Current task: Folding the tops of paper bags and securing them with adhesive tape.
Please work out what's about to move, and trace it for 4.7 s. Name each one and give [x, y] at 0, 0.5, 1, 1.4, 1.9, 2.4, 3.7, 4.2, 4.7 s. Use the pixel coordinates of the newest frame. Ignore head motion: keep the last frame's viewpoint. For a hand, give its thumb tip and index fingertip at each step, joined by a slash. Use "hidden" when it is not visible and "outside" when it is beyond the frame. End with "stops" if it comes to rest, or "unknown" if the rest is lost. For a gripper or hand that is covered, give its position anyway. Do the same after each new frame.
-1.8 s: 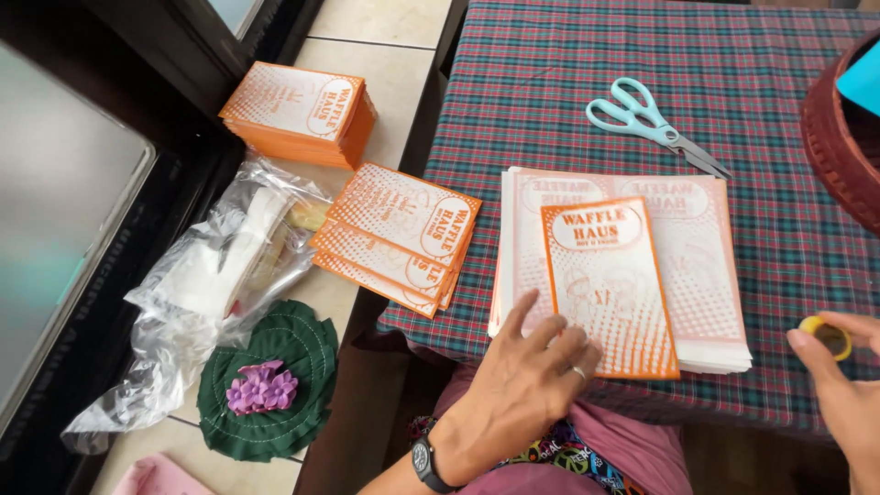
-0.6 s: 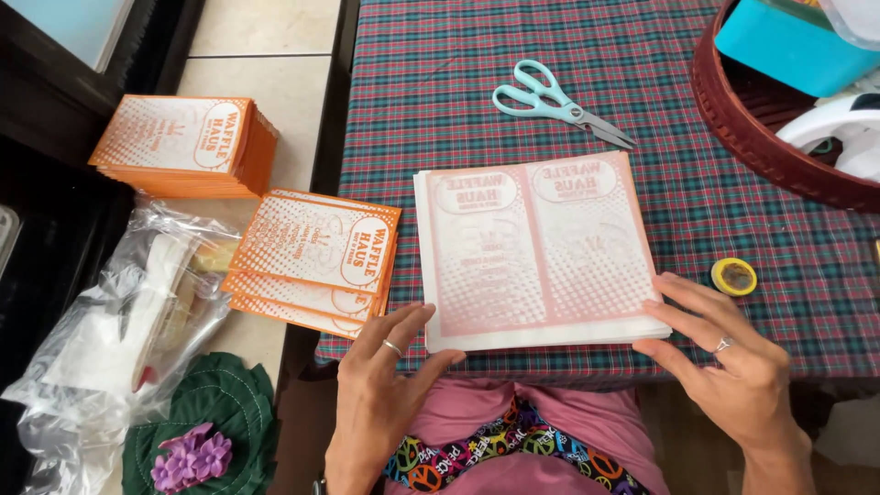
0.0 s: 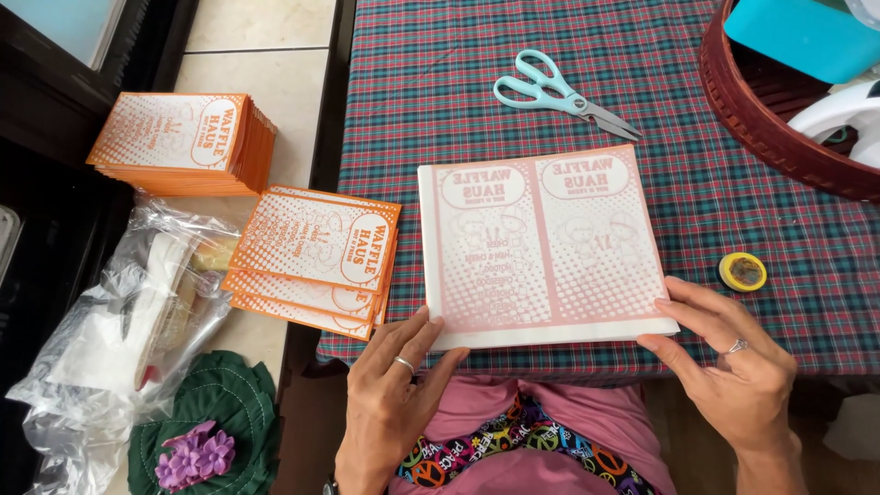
right hand: [642, 333]/[662, 303] [647, 335]/[671, 305] [656, 335]/[681, 304] [651, 336]/[675, 309] [651, 334]/[673, 310] [651, 337]/[674, 309] [656, 335]/[669, 310] [660, 327]/[669, 313] [659, 321]/[669, 311]

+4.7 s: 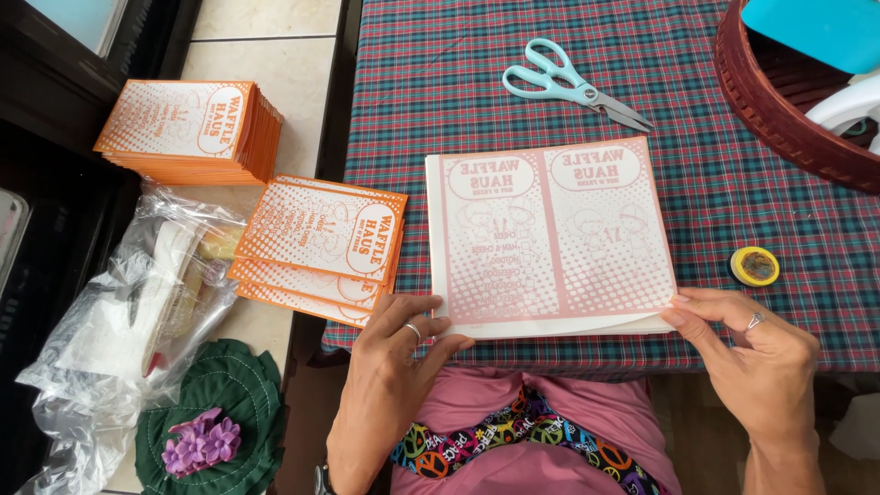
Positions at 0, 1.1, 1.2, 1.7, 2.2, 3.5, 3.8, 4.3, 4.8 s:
bunch of unfolded Waffle Haus paper sheets: [553, 238] [552, 237] [553, 236] [551, 233] [552, 233] [550, 233] [551, 232] [572, 225] [583, 197]
left hand: [468, 339]/[452, 329] [543, 322]/[531, 322] [546, 323]/[528, 326] [542, 314]/[528, 324] [544, 312]/[526, 324] [536, 307]/[523, 313] [536, 316]/[527, 319] [457, 240]/[388, 186] [492, 255]/[485, 243]
right hand: [670, 317]/[679, 307] [670, 318]/[683, 298] [671, 322]/[682, 298] [676, 327]/[685, 292] [674, 325]/[672, 293] [727, 267]/[698, 276] [700, 224]/[652, 258] [685, 268]/[710, 249] [659, 272]/[690, 264]

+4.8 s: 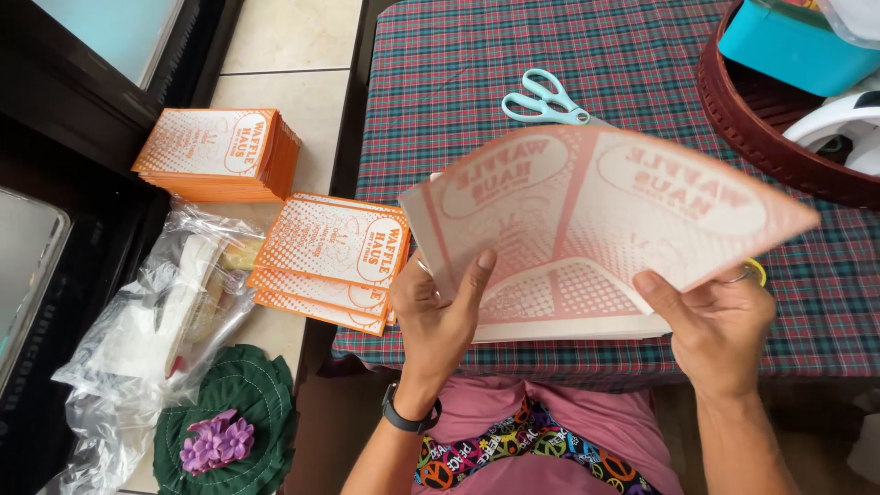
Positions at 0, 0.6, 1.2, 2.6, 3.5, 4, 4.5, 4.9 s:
bunch of unfolded Waffle Haus paper sheets: [569, 206] [598, 224] [606, 210] [612, 251] [756, 347] [628, 159] [586, 207] [581, 203]
left hand: [486, 257]/[481, 247] [438, 228]/[447, 265] [441, 256]/[416, 230] [479, 277]/[476, 238] [681, 202]/[774, 68] [489, 184]/[496, 141] [493, 237]/[489, 228] [500, 236]/[494, 214]
right hand: [643, 276]/[671, 268] [678, 255]/[703, 234] [677, 251]/[691, 230] [710, 279]/[707, 192] [676, 263]/[650, 177] [686, 223]/[714, 229] [649, 244]/[672, 229] [638, 244]/[664, 217]

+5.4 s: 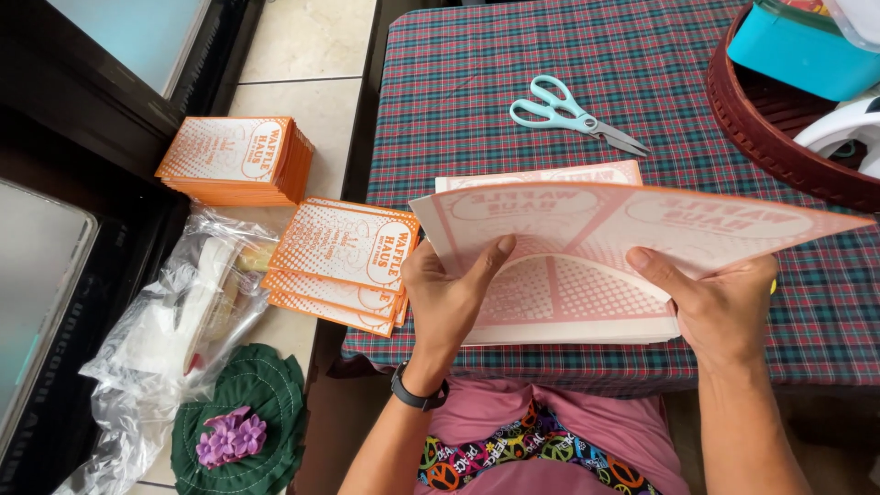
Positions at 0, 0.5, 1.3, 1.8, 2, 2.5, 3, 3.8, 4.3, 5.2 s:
bunch of unfolded Waffle Haus paper sheets: [591, 227] [591, 226] [592, 213] [584, 202] [577, 202] [562, 220] [558, 221] [555, 241] stops
left hand: [508, 241]/[495, 229] [511, 246]/[498, 236] [510, 247]/[494, 231] [503, 244]/[492, 254] [504, 254]/[481, 273] [495, 269]/[477, 282] [551, 325]/[543, 305] [523, 320]/[537, 311] [533, 330]/[545, 315] [461, 340]/[455, 322]
right hand: [636, 250]/[661, 233] [630, 255]/[666, 223] [629, 253]/[660, 210] [654, 261]/[674, 260] [657, 268]/[670, 240] [647, 279]/[654, 249] [642, 282]/[650, 265] [683, 262]/[687, 264] [567, 315]/[568, 316] [570, 325]/[566, 323]

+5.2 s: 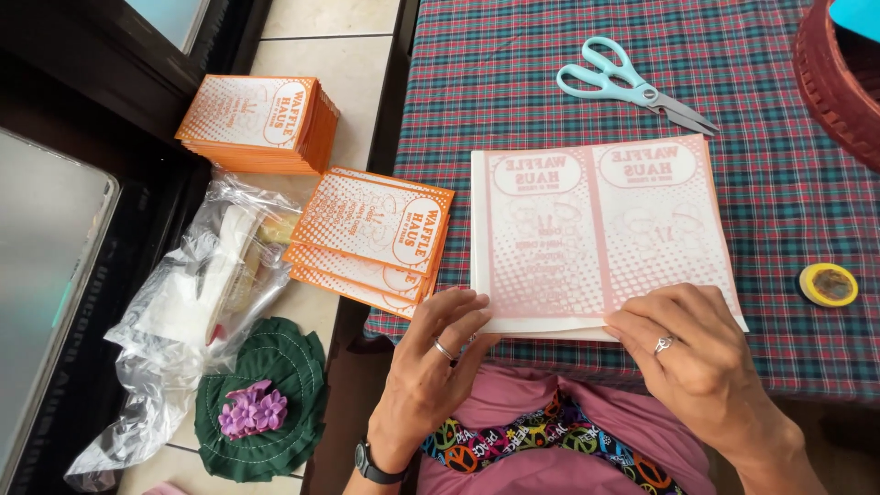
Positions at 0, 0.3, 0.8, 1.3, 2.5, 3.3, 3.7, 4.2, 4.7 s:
left hand: [492, 335]/[487, 316] [489, 336]/[486, 317] [489, 340]/[487, 324] [490, 339]/[485, 324] [493, 336]/[489, 324] [486, 310]/[485, 315] [490, 307]/[477, 319] stops
right hand: [613, 325]/[609, 324] [610, 322]/[608, 321] [610, 318]/[609, 323] [611, 316]/[608, 325] [611, 321]/[609, 321] [609, 316]/[614, 313] [606, 312]/[614, 305] stops

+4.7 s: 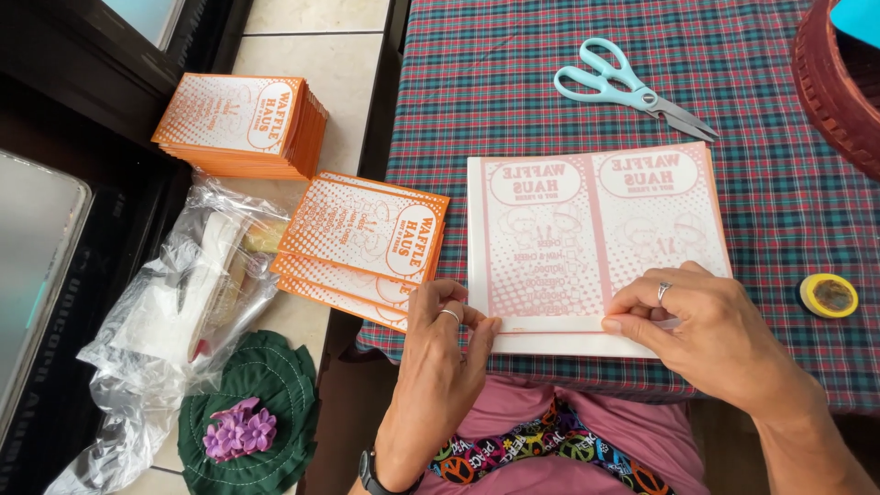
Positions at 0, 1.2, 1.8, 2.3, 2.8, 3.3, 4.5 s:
left hand: [492, 322]/[477, 326] [488, 318]/[469, 310] [522, 368]/[517, 356] [530, 370]/[557, 329] [537, 364]/[594, 323] [535, 359]/[606, 323] [513, 350]/[619, 320]
right hand: [608, 324]/[611, 317] [613, 326]/[615, 315] [611, 326]/[614, 316] [609, 325]/[614, 315] [639, 333]/[647, 323] [631, 330]/[651, 323] [675, 332]/[685, 330]

